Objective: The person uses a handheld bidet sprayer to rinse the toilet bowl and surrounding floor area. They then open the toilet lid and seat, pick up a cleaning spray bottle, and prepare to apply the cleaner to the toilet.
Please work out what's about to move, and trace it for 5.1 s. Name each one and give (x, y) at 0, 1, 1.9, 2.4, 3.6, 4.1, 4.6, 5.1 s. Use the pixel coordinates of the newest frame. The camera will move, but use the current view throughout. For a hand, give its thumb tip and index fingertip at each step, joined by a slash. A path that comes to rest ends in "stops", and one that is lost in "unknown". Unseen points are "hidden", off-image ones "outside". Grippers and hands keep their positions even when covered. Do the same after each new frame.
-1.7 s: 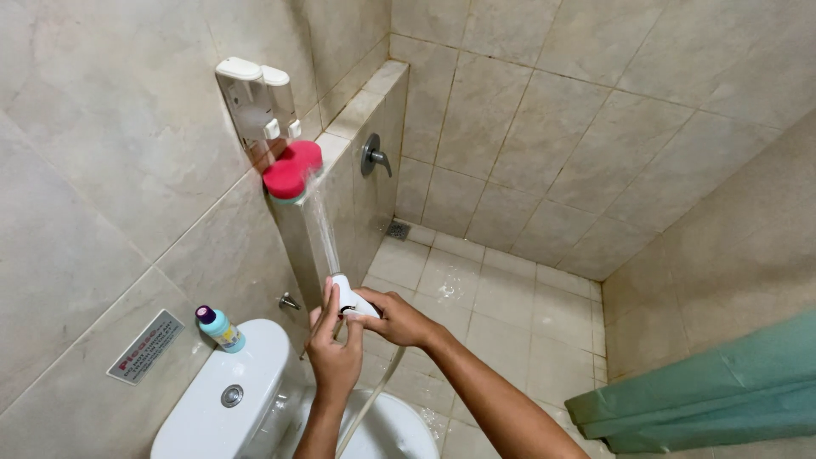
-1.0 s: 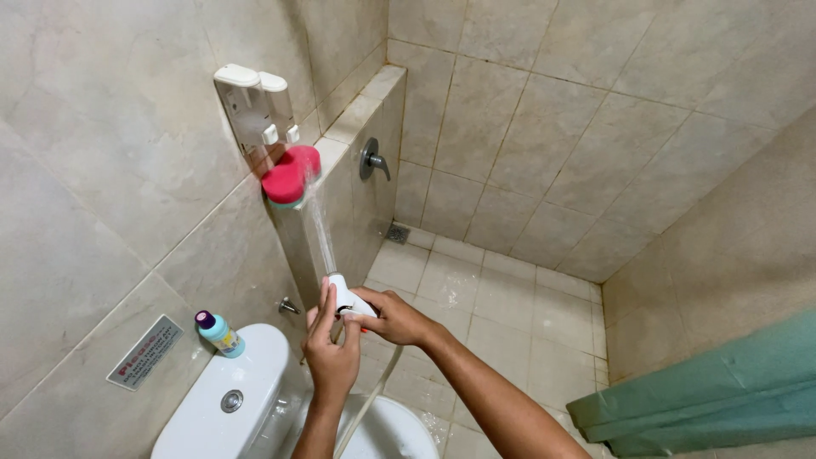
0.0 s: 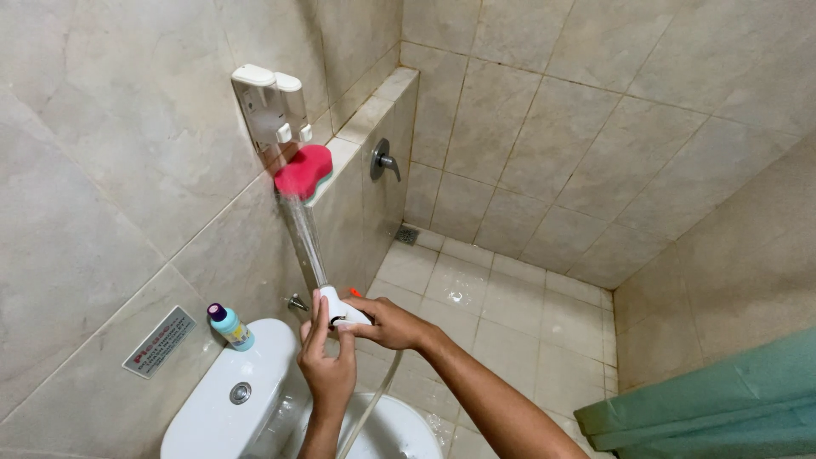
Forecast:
white handheld bidet sprayer with hose: (339, 310) (362, 304) (350, 321) (346, 334) (417, 403) (461, 429) (468, 407) (445, 375)
left hand: (345, 326)/(325, 295) (366, 320)/(349, 289) (355, 335)/(336, 304) (350, 348)/(334, 319) (425, 407)/(407, 383) (471, 435)/(452, 410) (476, 414)/(457, 390) (453, 380)/(437, 358)
right hand: (342, 332)/(332, 312) (361, 325)/(355, 310) (352, 340)/(347, 327) (350, 352)/(346, 341) (424, 417)/(410, 394) (471, 445)/(454, 419) (476, 427)/(461, 403) (455, 392)/(443, 374)

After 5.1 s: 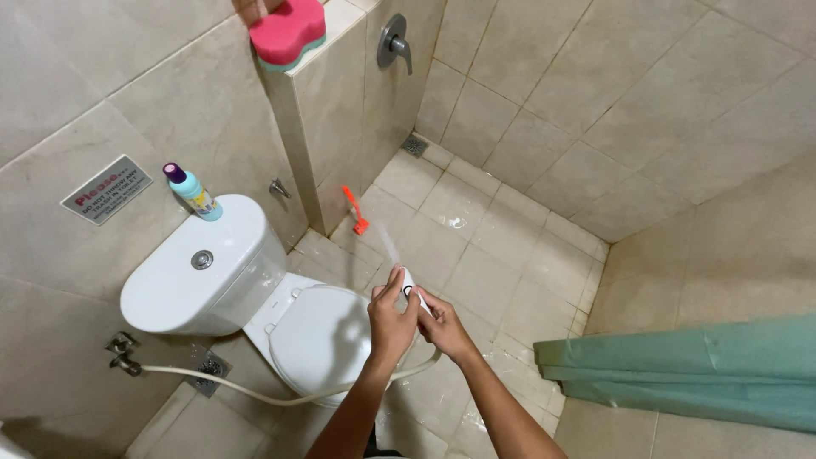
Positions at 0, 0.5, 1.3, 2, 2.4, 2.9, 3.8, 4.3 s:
white handheld bidet sprayer with hose: (408, 287) (405, 268) (392, 203) (343, 157) (332, 163) (320, 191) (297, 201) (300, 213)
left hand: (414, 293)/(402, 269) (410, 272)/(399, 251) (399, 203)/(382, 187) (359, 158)/(334, 135) (348, 164)/(321, 144) (335, 189)/(308, 176) (315, 199)/(280, 184) (315, 211)/(282, 201)
right hand: (414, 305)/(407, 287) (411, 285)/(404, 268) (401, 221)/(388, 206) (355, 175)/(338, 162) (346, 181)/(324, 167) (335, 205)/(313, 194) (312, 213)/(288, 206) (317, 223)/(294, 217)

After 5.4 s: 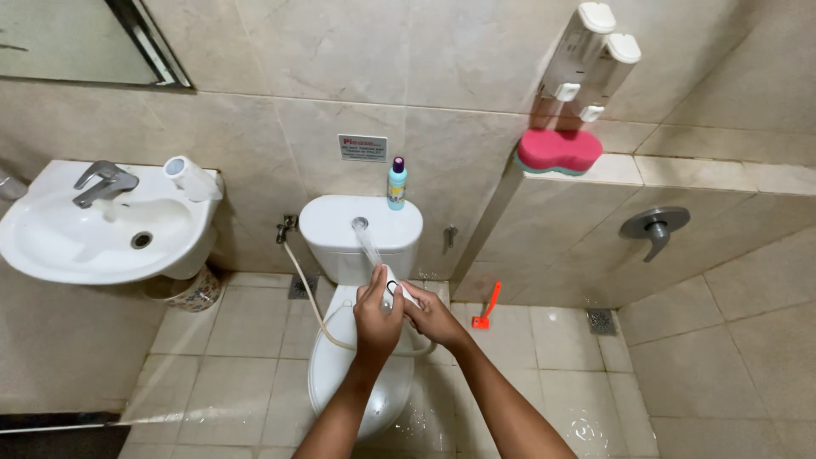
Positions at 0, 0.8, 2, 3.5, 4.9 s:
white handheld bidet sprayer with hose: (393, 284) (365, 282) (413, 324) (375, 386) (372, 402)
left hand: (397, 290)/(384, 267) (370, 289)/(356, 266) (417, 328)/(406, 303) (374, 394)/(369, 365) (373, 414)/(361, 390)
right hand: (399, 299)/(393, 280) (374, 297)/(365, 277) (419, 342)/(412, 321) (378, 404)/(381, 378) (383, 417)/(381, 392)

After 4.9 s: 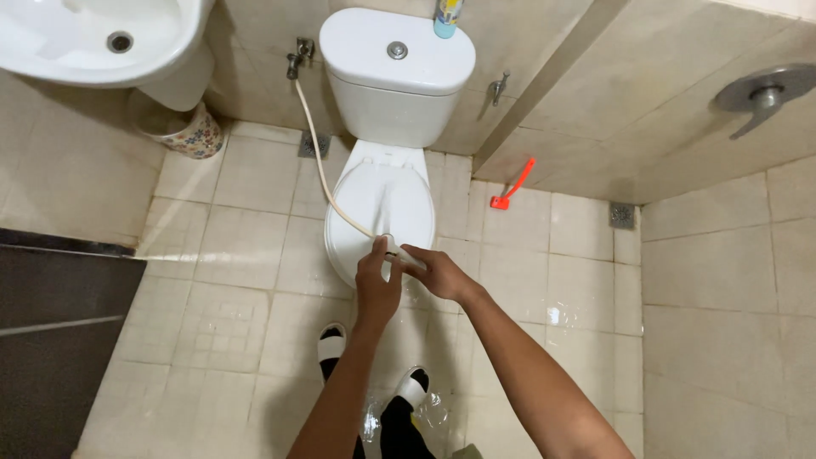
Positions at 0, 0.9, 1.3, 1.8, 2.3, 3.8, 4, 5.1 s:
white handheld bidet sprayer with hose: (395, 252) (378, 252) (412, 266) (428, 254) (415, 221) (431, 231) (456, 234) (457, 211)
left hand: (397, 262)/(385, 239) (381, 260)/(364, 239) (412, 274)/(398, 255) (428, 263)/(415, 238) (418, 237)/(398, 203) (432, 247)/(420, 213) (455, 246)/(448, 213) (465, 229)/(452, 188)
right hand: (407, 267)/(405, 245) (386, 266)/(385, 246) (418, 282)/(416, 266) (436, 271)/(437, 248) (423, 241)/(420, 212) (436, 251)/(438, 222) (458, 253)/(461, 226) (447, 235)/(465, 206)

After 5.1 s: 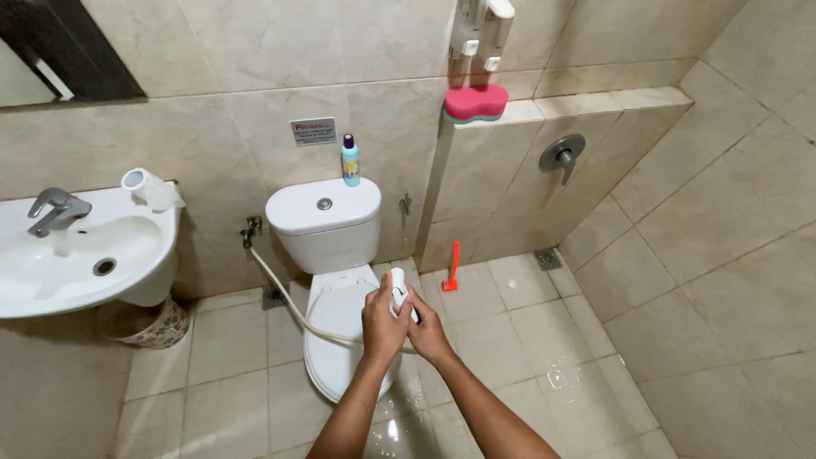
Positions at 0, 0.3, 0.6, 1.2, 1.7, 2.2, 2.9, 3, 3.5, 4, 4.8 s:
white handheld bidet sprayer with hose: (398, 288) (368, 293) (339, 298) (343, 306) (368, 267) (345, 242) (259, 220) (249, 220) (228, 216) (226, 195) (207, 191)
left hand: (407, 299)/(387, 273) (381, 306)/(365, 283) (349, 312)/(340, 291) (353, 316)/(345, 293) (371, 282)/(356, 263) (353, 265)/(327, 250) (267, 239)/(239, 222) (256, 239)/(229, 223) (237, 237)/(213, 214) (238, 210)/(204, 203) (216, 204)/(203, 203)
right hand: (397, 309)/(403, 283) (368, 318)/(373, 288) (349, 343)/(346, 301) (361, 311)/(340, 289) (377, 274)/(371, 258) (351, 252)/(347, 235) (266, 232)/(256, 211) (259, 234)/(243, 212) (248, 213)/(213, 216) (238, 193)/(215, 193) (217, 195)/(205, 186)

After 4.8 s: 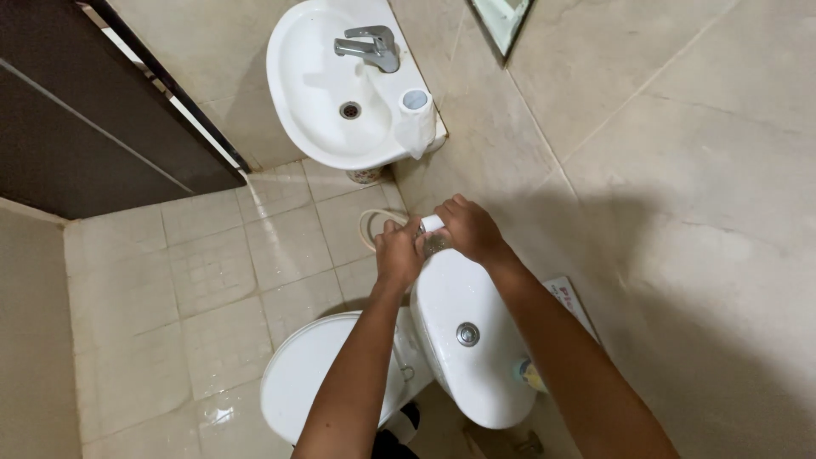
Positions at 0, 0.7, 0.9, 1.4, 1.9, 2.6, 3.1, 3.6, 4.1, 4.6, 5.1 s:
white handheld bidet sprayer with hose: (430, 226) (415, 225) (414, 222) (412, 228) (414, 232) (419, 234) (424, 227) (419, 216) stops
left hand: (425, 236)/(421, 222) (412, 233)/(410, 223) (411, 229)/(407, 218) (408, 237)/(408, 231) (413, 240)/(411, 235) (419, 241)/(415, 233) (419, 234)/(409, 214) (403, 252)/(391, 220) (388, 309)/(379, 266) (382, 352)/(384, 303) (371, 413)/(389, 360)
right hand: (434, 235)/(438, 217) (426, 233)/(426, 222) (423, 230)/(426, 221) (427, 225)/(427, 226) (420, 239)/(423, 220) (423, 247)/(422, 226) (423, 237)/(428, 214) (407, 264)/(420, 217) (389, 335)/(410, 282) (395, 377)/(438, 332) outside/(454, 441)

